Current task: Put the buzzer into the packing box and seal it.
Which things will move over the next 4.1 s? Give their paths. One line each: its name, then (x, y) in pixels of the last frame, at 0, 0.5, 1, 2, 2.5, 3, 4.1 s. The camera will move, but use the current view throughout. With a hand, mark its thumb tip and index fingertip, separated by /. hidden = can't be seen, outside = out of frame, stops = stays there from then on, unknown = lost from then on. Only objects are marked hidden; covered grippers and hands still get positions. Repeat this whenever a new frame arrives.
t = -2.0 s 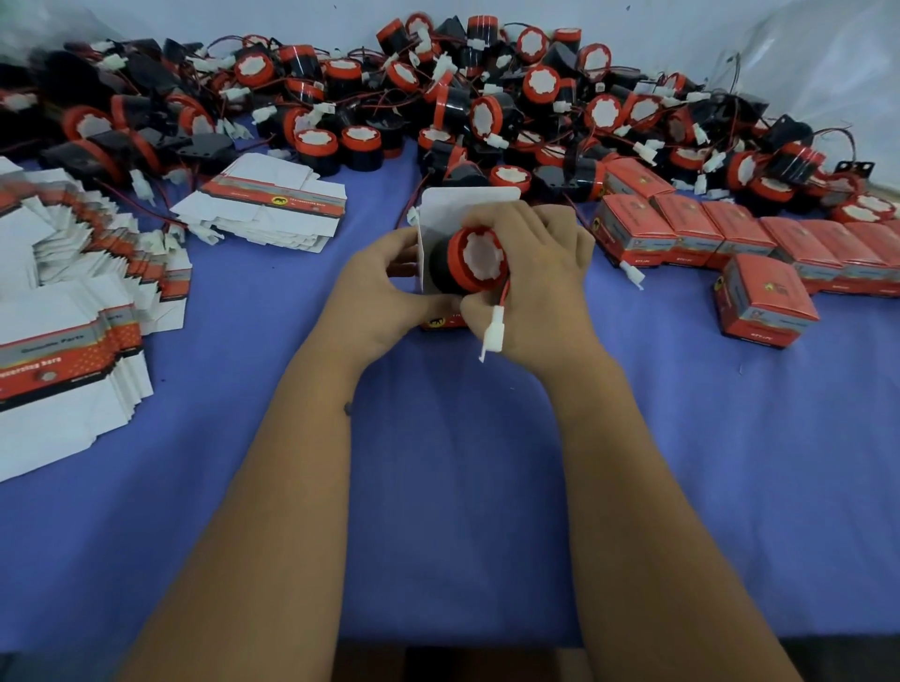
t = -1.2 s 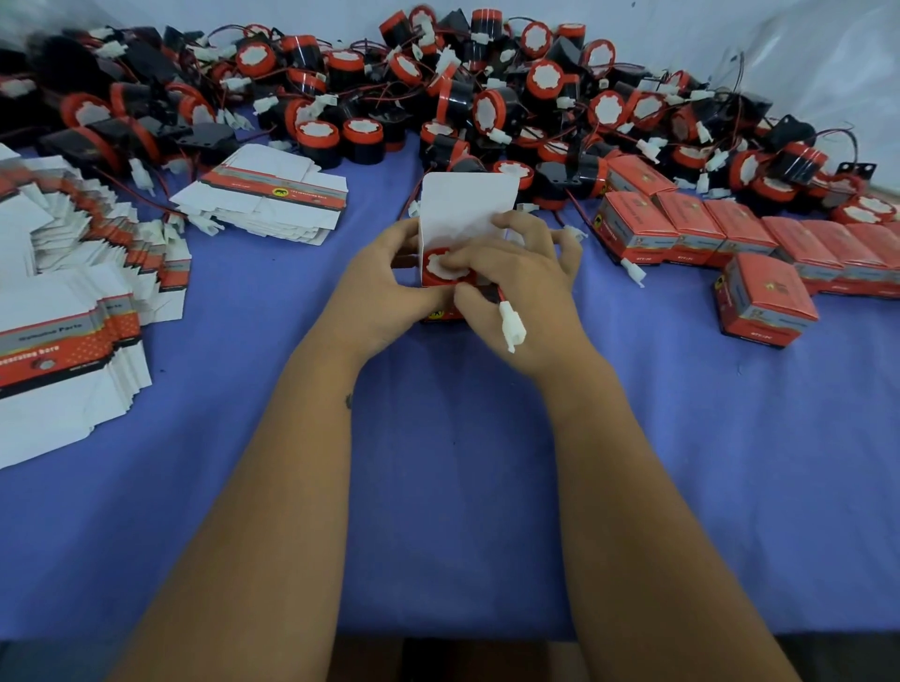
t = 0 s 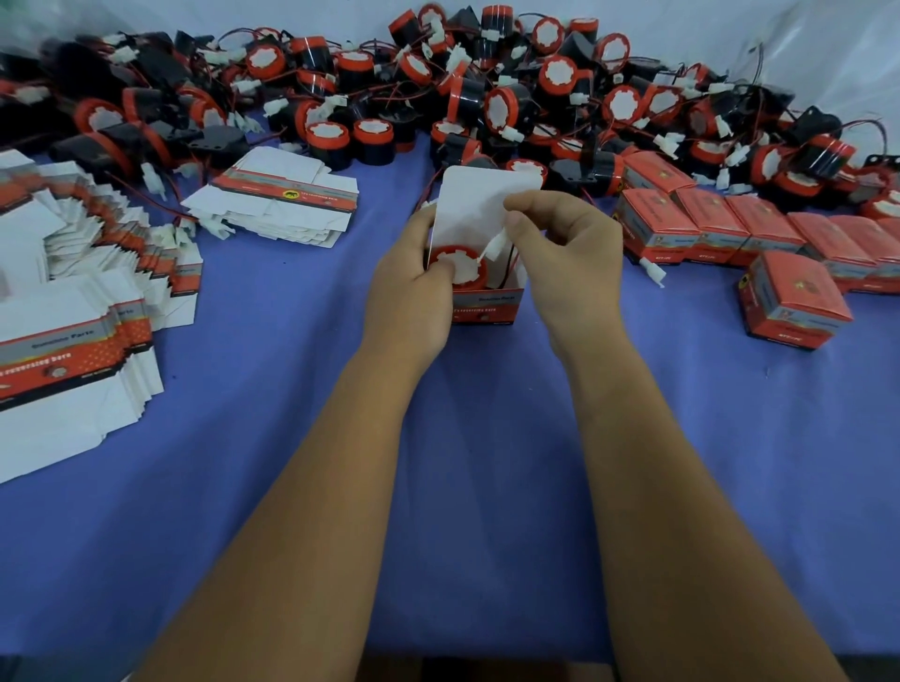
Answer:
red packing box: (478, 274) (474, 276) (472, 278) (468, 274) (468, 289) (463, 282) (475, 282)
left hand: (440, 261)/(448, 208) (436, 263)/(441, 212) (442, 262)/(445, 225) (438, 236)/(456, 217) (436, 258)/(443, 242) (429, 254)/(447, 237) (460, 287)/(466, 237)
right hand: (514, 217)/(509, 200) (524, 225)/(513, 207) (499, 259)/(486, 232) (499, 254)/(487, 231) (512, 265)/(480, 248) (479, 281)/(471, 244) (491, 260)/(490, 237)

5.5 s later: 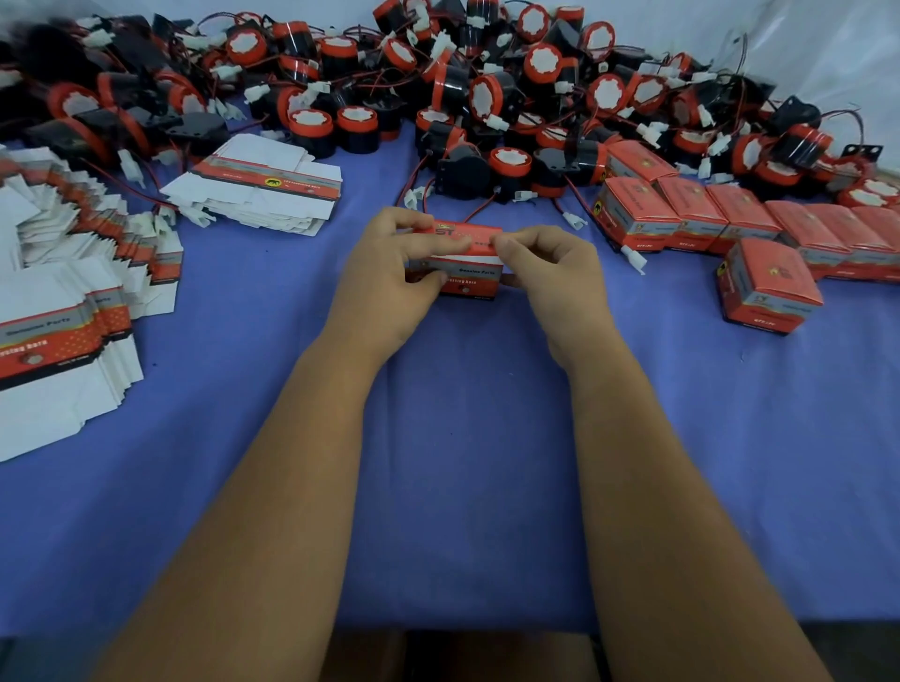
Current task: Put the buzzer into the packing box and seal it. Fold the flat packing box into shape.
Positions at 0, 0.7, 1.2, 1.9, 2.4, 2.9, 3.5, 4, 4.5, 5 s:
red packing box: (463, 260) (458, 259) (444, 256) (659, 258) (736, 259) stops
red packing box: (266, 177) (266, 177) (266, 177) (266, 177) (266, 177) (391, 289) (378, 246) (412, 240) (369, 225) (430, 212)
left hand: (439, 271)/(461, 230) (404, 231)/(403, 177) (394, 227)/(408, 186) (431, 259)/(465, 249) (391, 253)/(388, 214) (355, 241)/(358, 229) (345, 252)/(340, 194) (412, 230)/(424, 179) (309, 181)/(340, 186) (407, 184)/(402, 150)
right hand: (501, 237)/(495, 253) (517, 253)/(492, 218) (489, 257)/(471, 248) (611, 295)/(590, 283) (483, 268)/(482, 237) (414, 276)/(415, 239) (429, 257)/(442, 289) (434, 228)/(431, 234) (408, 287)/(405, 191) (453, 185)/(453, 169)

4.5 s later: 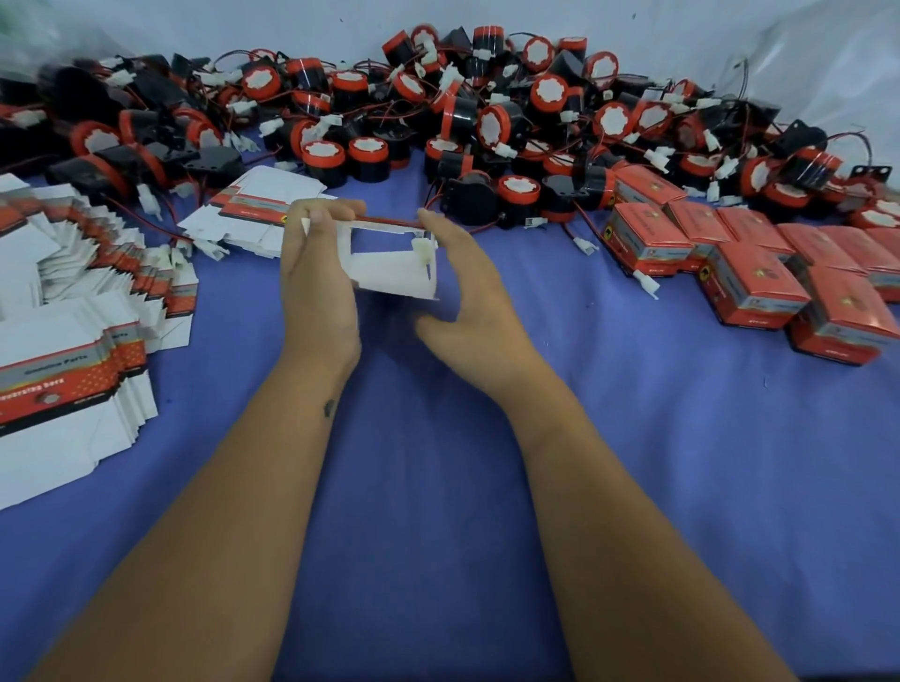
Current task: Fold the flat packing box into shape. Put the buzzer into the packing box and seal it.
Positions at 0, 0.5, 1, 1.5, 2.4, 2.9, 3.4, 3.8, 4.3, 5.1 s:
red packing box: (382, 256) (445, 244) (440, 268) (447, 270) (442, 285) (444, 282) (435, 272) (405, 236) (365, 159) (344, 172)
left hand: (324, 215)/(356, 220) (422, 218)/(417, 184) (407, 229)/(429, 182) (380, 209)/(428, 193) (398, 234)/(420, 233) (420, 267)/(422, 233) (390, 215)/(390, 185) (399, 227)/(385, 224) (379, 168)/(346, 189) (345, 180)/(336, 185)
right hand: (422, 317)/(419, 222) (468, 219)/(468, 201) (462, 247)/(458, 232) (463, 263)/(467, 224) (464, 260)/(448, 239) (458, 268)/(461, 231) (470, 257)/(464, 254) (433, 289)/(465, 199) (602, 156)/(604, 167) (545, 138)/(541, 155)

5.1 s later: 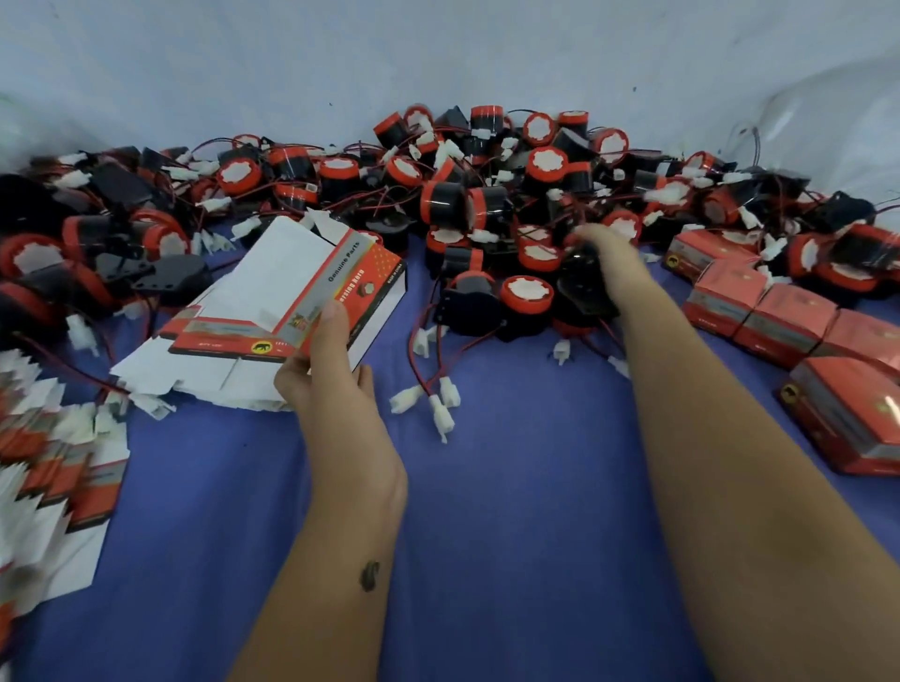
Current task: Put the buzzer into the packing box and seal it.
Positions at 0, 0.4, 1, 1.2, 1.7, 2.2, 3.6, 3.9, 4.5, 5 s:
red packing box: (330, 295) (392, 305) (427, 373) (487, 359) (441, 352) (434, 388) (500, 428) (510, 447) (502, 438) (502, 440)
red and black buzzer: (581, 293) (518, 382) (537, 398) (572, 414) (572, 422) (640, 372) (471, 432) (483, 452) (473, 434) (488, 445)
left hand: (331, 311)/(320, 311) (396, 312)/(365, 326) (457, 396)/(385, 388) (475, 390)/(449, 372) (467, 388)/(404, 349) (466, 438)/(383, 367) (477, 418)/(470, 371) (506, 448)/(503, 382) (489, 424)/(480, 369) (484, 418)/(488, 368)
right hand: (567, 227)/(561, 243) (533, 266)/(534, 276) (514, 439)/(561, 403) (553, 414)/(581, 408) (609, 387)/(608, 396) (611, 406)/(659, 314) (596, 396)/(538, 395) (545, 392)/(537, 381) (539, 430)/(520, 412) (544, 416)/(504, 385)

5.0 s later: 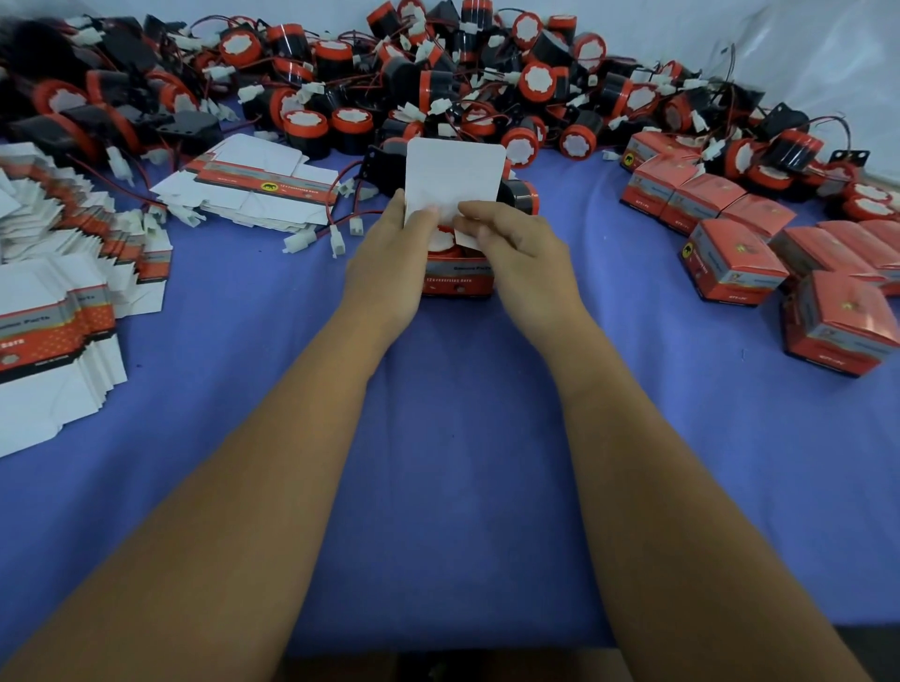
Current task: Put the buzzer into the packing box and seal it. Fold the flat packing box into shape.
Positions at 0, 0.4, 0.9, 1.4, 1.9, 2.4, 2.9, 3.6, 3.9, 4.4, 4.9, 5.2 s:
red packing box: (454, 246) (457, 246) (448, 252) (442, 259) (447, 255) (446, 253) (446, 250) (449, 247) (461, 223) (616, 226) (671, 232) (671, 232)
red packing box: (262, 181) (262, 181) (262, 181) (262, 181) (262, 181) (262, 181) (262, 181) (262, 181) (262, 181) (262, 181) (262, 181) (281, 222)
left hand: (438, 211)/(448, 194) (453, 236)/(450, 197) (411, 216)/(444, 206) (395, 222)/(415, 215) (434, 254)/(430, 209) (426, 236)/(433, 207) (427, 266)/(432, 214) (425, 257)/(433, 245) (411, 227)/(431, 207) (419, 240)/(444, 236) (335, 253)/(327, 180) (364, 244)/(340, 223)
right hand: (486, 229)/(459, 208) (491, 222)/(502, 192) (471, 234)/(508, 188) (492, 242)/(464, 233) (449, 250)/(455, 218) (466, 241)/(464, 218) (477, 246)/(474, 245) (483, 266)/(479, 260) (456, 262)/(482, 216) (606, 236)/(630, 204) (544, 251)/(568, 211) (443, 256)/(430, 229)

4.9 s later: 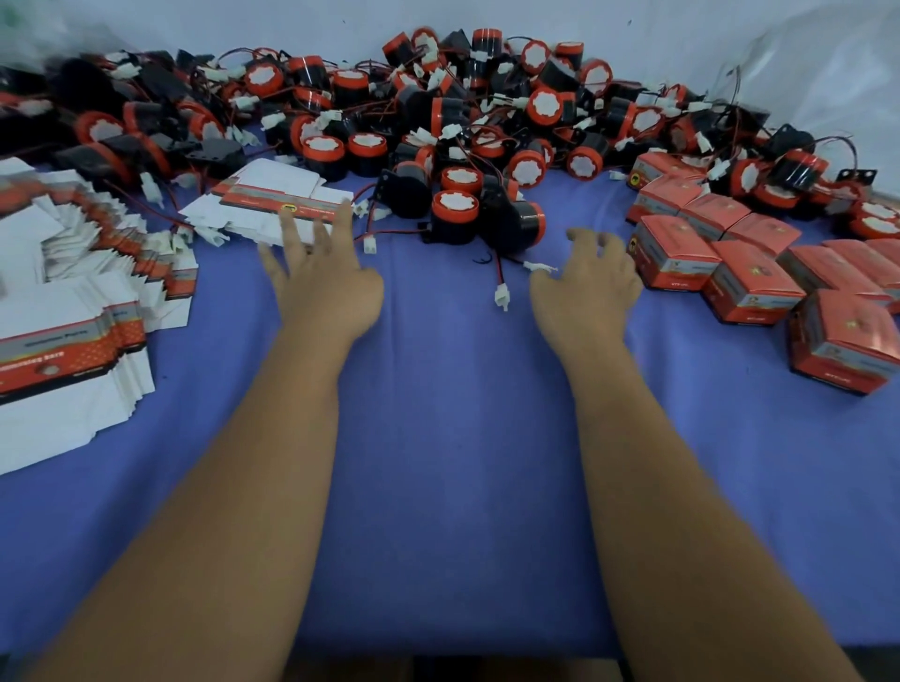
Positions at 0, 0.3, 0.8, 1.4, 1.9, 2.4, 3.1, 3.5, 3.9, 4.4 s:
red packing box: (281, 204) (298, 242) (365, 241) (410, 227) (444, 248) (429, 226) (399, 249) (425, 206) (430, 222) (450, 237)
left hand: (348, 271)/(342, 202) (376, 262)/(353, 242) (413, 262)/(402, 286) (439, 236)/(458, 221) (434, 276)/(407, 206) (443, 235)/(435, 197) (365, 227)/(374, 182) (371, 225)/(399, 162) (425, 207)/(413, 172) (410, 221)/(423, 190)
right hand: (549, 269)/(573, 231) (451, 274)/(439, 248) (471, 286)/(468, 266) (464, 254)/(467, 256) (488, 241)/(503, 223) (466, 243)/(461, 224) (415, 311)/(419, 223) (445, 249)/(469, 181) (451, 213)/(455, 191) (474, 223)/(471, 211)

